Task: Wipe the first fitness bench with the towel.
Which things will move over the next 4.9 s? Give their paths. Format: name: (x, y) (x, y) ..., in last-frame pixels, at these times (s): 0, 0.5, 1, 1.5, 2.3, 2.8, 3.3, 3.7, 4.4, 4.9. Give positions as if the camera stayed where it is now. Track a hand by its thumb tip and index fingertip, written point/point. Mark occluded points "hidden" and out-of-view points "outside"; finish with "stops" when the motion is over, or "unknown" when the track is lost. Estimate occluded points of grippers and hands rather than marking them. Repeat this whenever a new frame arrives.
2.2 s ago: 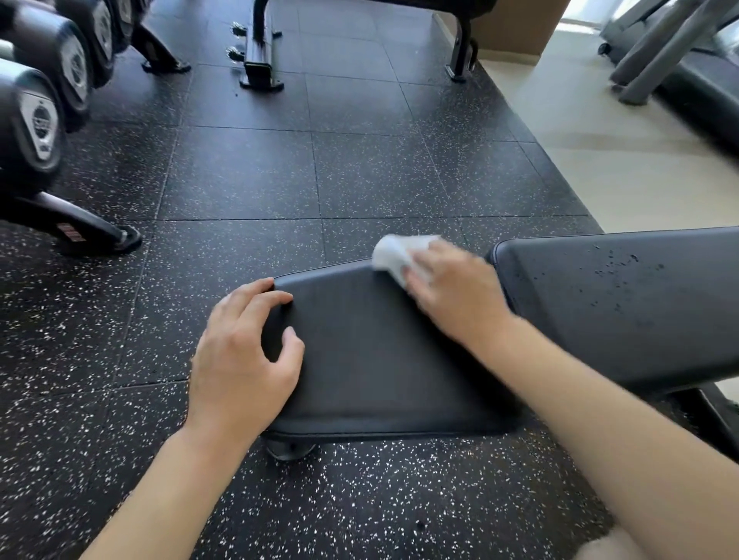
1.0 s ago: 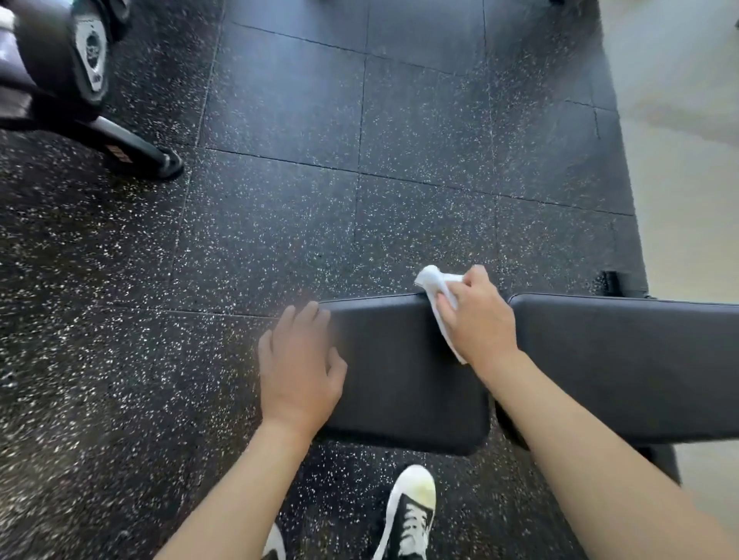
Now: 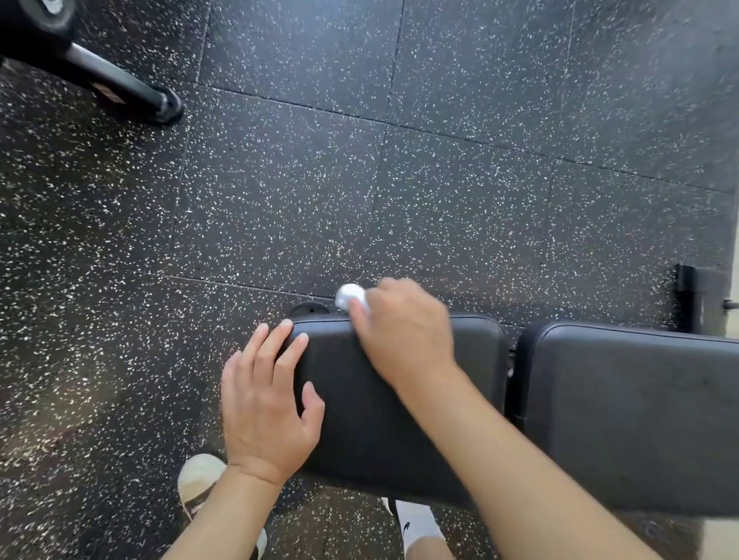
white towel: (352, 298) (436, 294) (378, 297) (259, 313) (195, 420) (419, 303) (468, 283) (500, 435) (471, 473) (439, 499)
left hand: (304, 382)/(296, 336) (305, 381)/(296, 336) (305, 383)/(298, 335) (303, 464)/(303, 408) (312, 508)/(311, 443) (346, 382)/(357, 335) (381, 359)/(391, 308) (390, 396)/(430, 353) (406, 401)/(454, 373) (406, 400)/(455, 378)
right hand: (362, 308)/(377, 317) (435, 287)/(458, 318) (377, 296)/(409, 320) (262, 303)/(299, 324) (190, 424)/(223, 413) (426, 304)/(443, 317) (472, 292)/(477, 301) (487, 448)/(499, 429) (449, 484)/(480, 473) (426, 496)/(456, 504)

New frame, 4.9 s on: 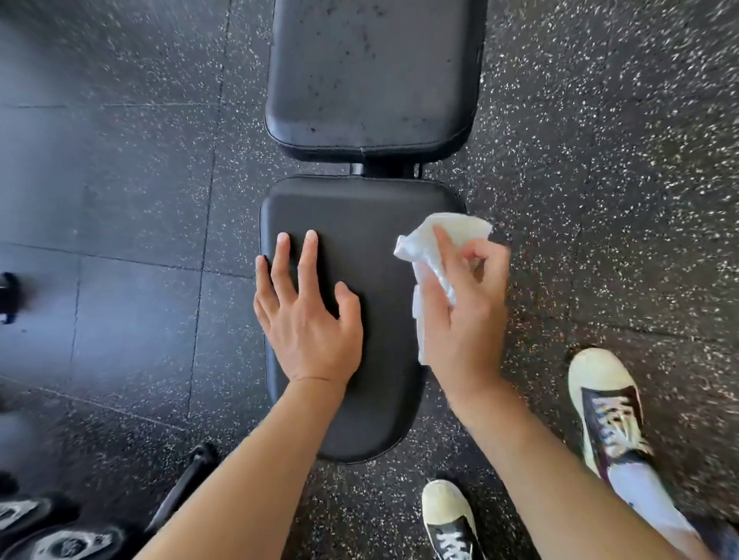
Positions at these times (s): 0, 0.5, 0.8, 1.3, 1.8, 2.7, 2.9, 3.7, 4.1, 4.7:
white towel: (434, 251) (446, 236) (430, 337) (456, 241) (429, 281) (298, 202) (245, 193) (238, 165) (375, 137) (348, 147)
left hand: (335, 287)/(307, 237) (336, 288)/(309, 237) (336, 289)/(307, 238) (336, 289)/(307, 238) (335, 289)/(307, 239) (340, 290)/(302, 241) (341, 288)/(302, 238) (297, 229)/(262, 213) (290, 194)/(260, 198) (291, 195)/(259, 201)
right hand: (430, 265)/(440, 229) (443, 248)/(445, 220) (424, 345)/(437, 333) (461, 246)/(469, 242) (422, 300)/(436, 284) (307, 204)/(313, 190) (244, 191)/(260, 181) (258, 160)/(243, 149) (388, 124)/(359, 126) (368, 136)/(343, 143)

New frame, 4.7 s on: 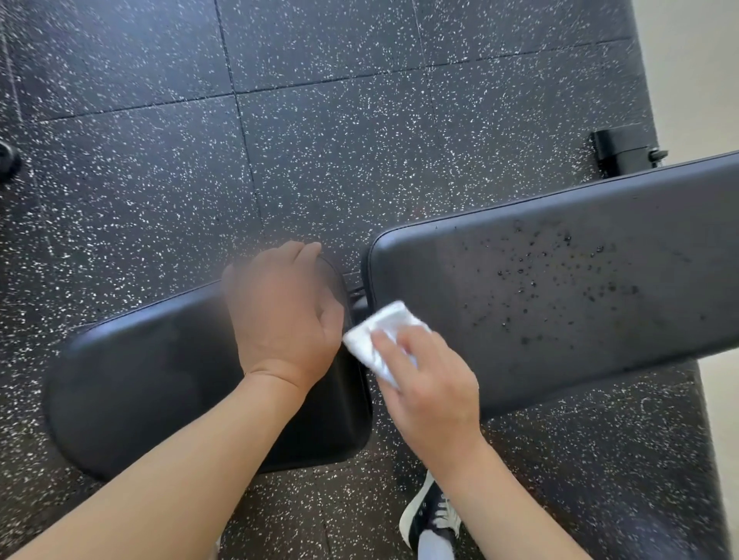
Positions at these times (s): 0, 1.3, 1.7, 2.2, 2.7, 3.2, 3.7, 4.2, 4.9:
white towel: (381, 335) (447, 369) (411, 215) (480, 348) (422, 359) (479, 253) (504, 298) (579, 347) (498, 298)
left hand: (320, 289)/(306, 246) (320, 288)/(305, 249) (319, 288)/(306, 248) (319, 287)/(309, 245) (328, 306)/(359, 258) (415, 294)/(418, 240) stops
right hand: (395, 352)/(383, 331) (456, 377)/(454, 350) (415, 227)/(417, 209) (479, 356)/(476, 327) (436, 372)/(425, 341) (484, 271)/(484, 250) (506, 317)/(510, 296) (577, 357)/(591, 336) (510, 316)/(508, 290)

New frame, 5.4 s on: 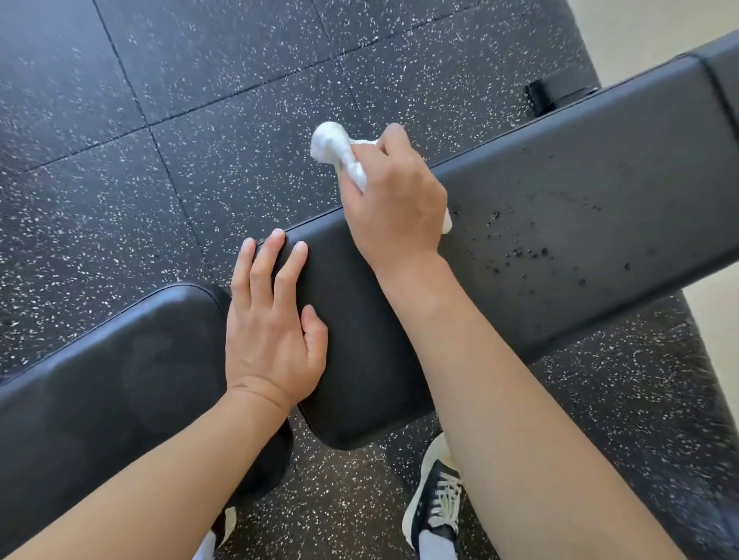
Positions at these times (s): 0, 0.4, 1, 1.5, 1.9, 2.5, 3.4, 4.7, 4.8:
white towel: (343, 155) (419, 225) (440, 173) (326, 225) (417, 167) (430, 336) (482, 237) (488, 188) (466, 138)
left hand: (304, 304)/(292, 243) (304, 305)/(293, 244) (306, 306)/(292, 245) (306, 306)/(293, 245) (307, 304)/(293, 245) (306, 310)/(297, 251) (422, 275)/(421, 221) (421, 275)/(425, 216) (424, 275)/(425, 215)
right hand: (353, 164)/(359, 168) (430, 248)/(422, 217) (439, 189)/(437, 164) (344, 246)/(336, 227) (414, 177)/(421, 177) (445, 347)/(431, 322) (485, 267)/(489, 242) (504, 210)/(494, 190) (474, 159)/(477, 152)

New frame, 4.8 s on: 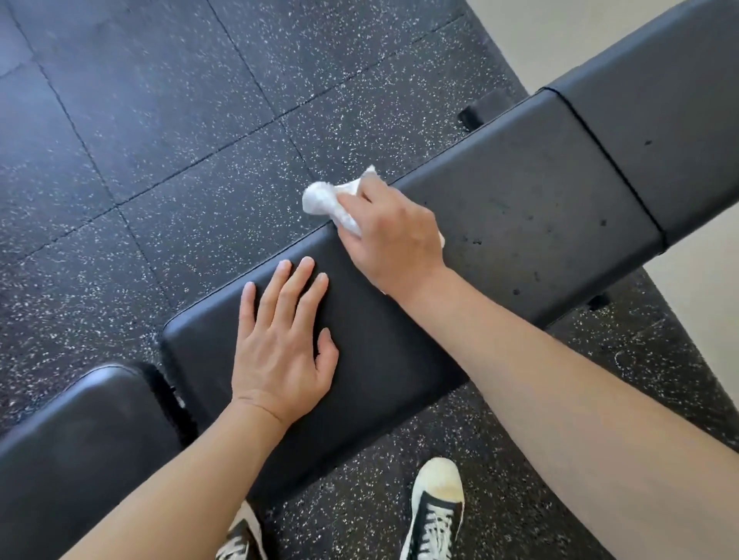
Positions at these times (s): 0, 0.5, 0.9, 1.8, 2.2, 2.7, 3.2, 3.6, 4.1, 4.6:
white towel: (338, 201) (385, 300) (310, 183) (406, 297) (521, 284) (492, 310) (381, 160) (456, 309) (373, 206) (416, 206)
left hand: (321, 329)/(316, 273) (320, 330)/(315, 275) (321, 330)/(316, 276) (363, 315)/(321, 281) stops
right hand: (349, 218)/(353, 210) (396, 307)/(380, 278) (316, 184)/(328, 194) (421, 302)/(415, 290) (522, 304)/(523, 271) (502, 327)/(489, 299) (389, 160)/(389, 163) (467, 320)/(451, 297) (388, 221)/(377, 208) (430, 216)/(415, 196)

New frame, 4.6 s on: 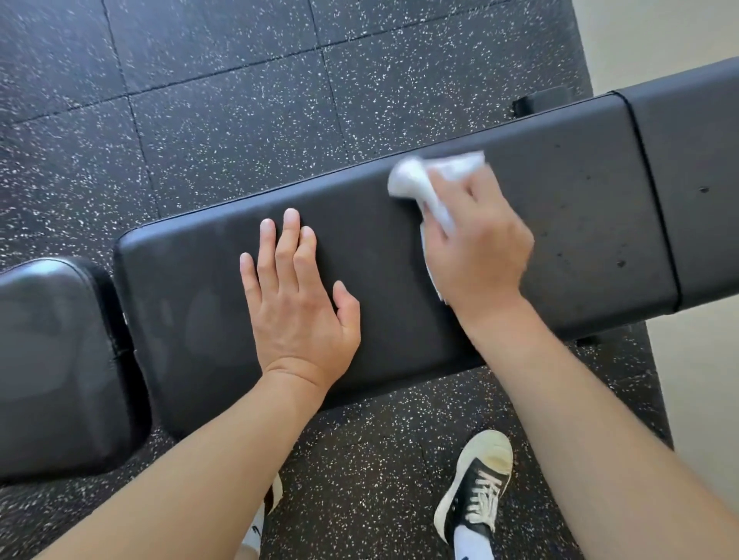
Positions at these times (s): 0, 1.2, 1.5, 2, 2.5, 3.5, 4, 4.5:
white towel: (426, 185) (397, 308) (479, 231) (458, 303) (479, 304) (527, 273) (482, 139) (601, 110)
left hand: (332, 285)/(299, 234) (332, 287)/(298, 234) (333, 284)/(300, 234) (333, 295)/(312, 238) (434, 240)/(436, 178) (435, 221)/(424, 160) stops
right hand: (437, 201)/(429, 173) (404, 332)/(388, 302) (477, 245)/(473, 219) (469, 328)/(456, 294) (492, 330)/(487, 294) (535, 291)/(529, 261) (490, 169)/(484, 159) (603, 126)/(603, 115)

